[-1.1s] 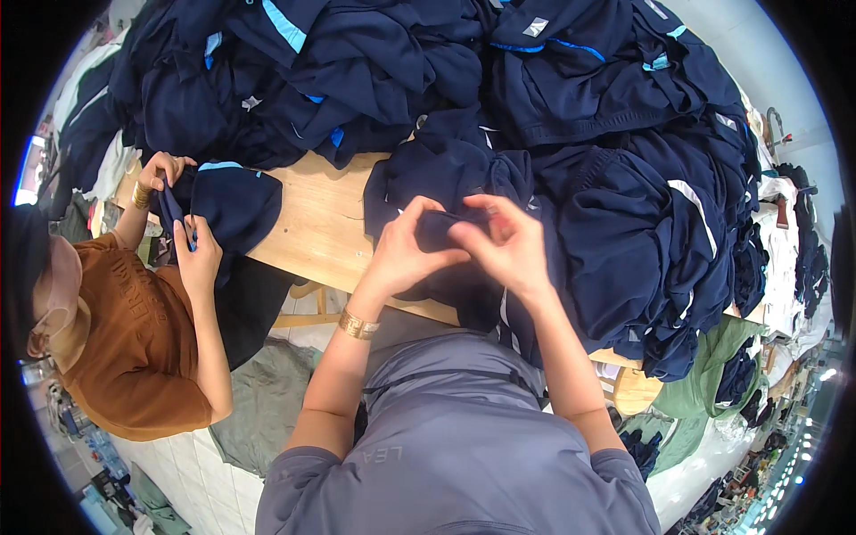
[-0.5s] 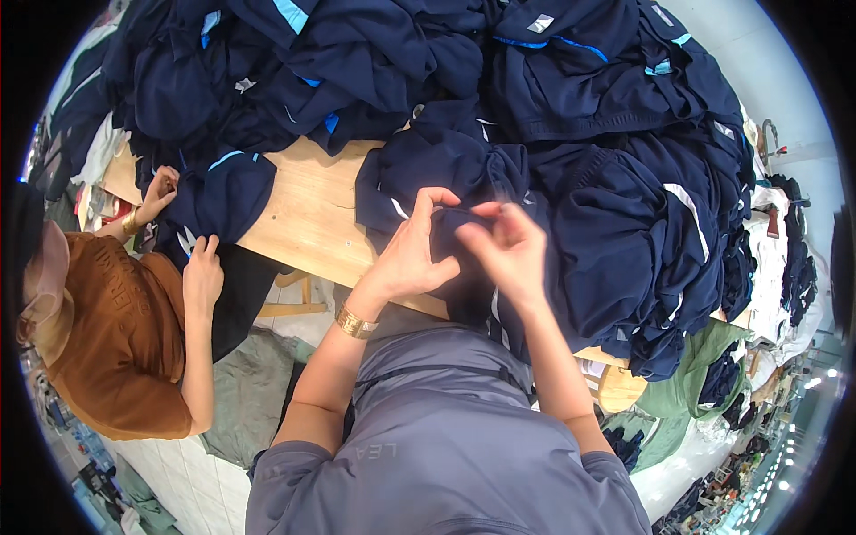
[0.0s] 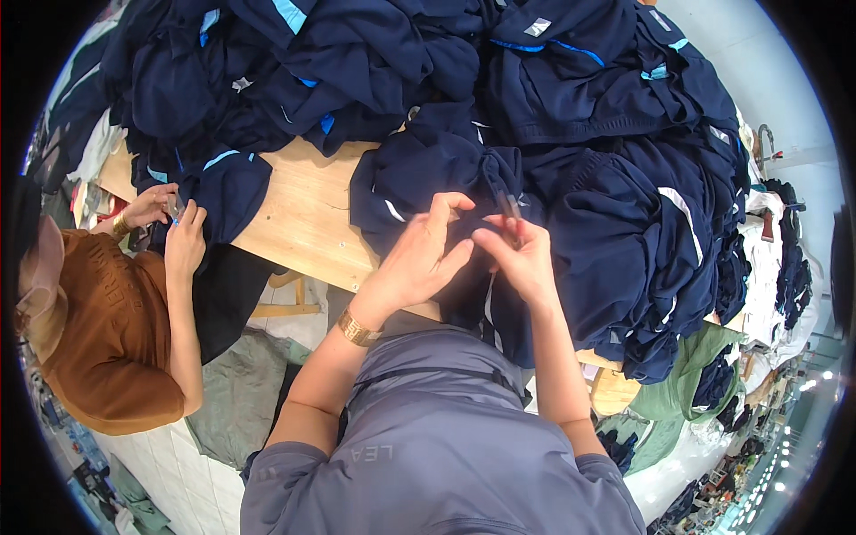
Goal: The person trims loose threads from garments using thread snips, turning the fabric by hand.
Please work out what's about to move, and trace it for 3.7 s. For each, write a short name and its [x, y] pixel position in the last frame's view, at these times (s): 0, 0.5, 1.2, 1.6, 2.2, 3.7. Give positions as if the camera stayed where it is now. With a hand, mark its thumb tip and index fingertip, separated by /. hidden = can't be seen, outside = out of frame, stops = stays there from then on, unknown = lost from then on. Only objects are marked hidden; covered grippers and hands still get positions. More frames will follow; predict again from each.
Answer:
red thread snips: [511, 223] [477, 252] [544, 178] [483, 161] [493, 174] [493, 174]
left hand: [466, 246]/[462, 204] [469, 264]/[463, 234] [456, 221]/[455, 211] [445, 276]/[441, 250] [436, 261]/[429, 207] [393, 151]/[398, 135]
right hand: [482, 230]/[486, 221] [476, 253]/[462, 224] [522, 177]/[507, 184] [466, 161]/[482, 166] [489, 205]/[510, 184] [530, 331]/[537, 333]

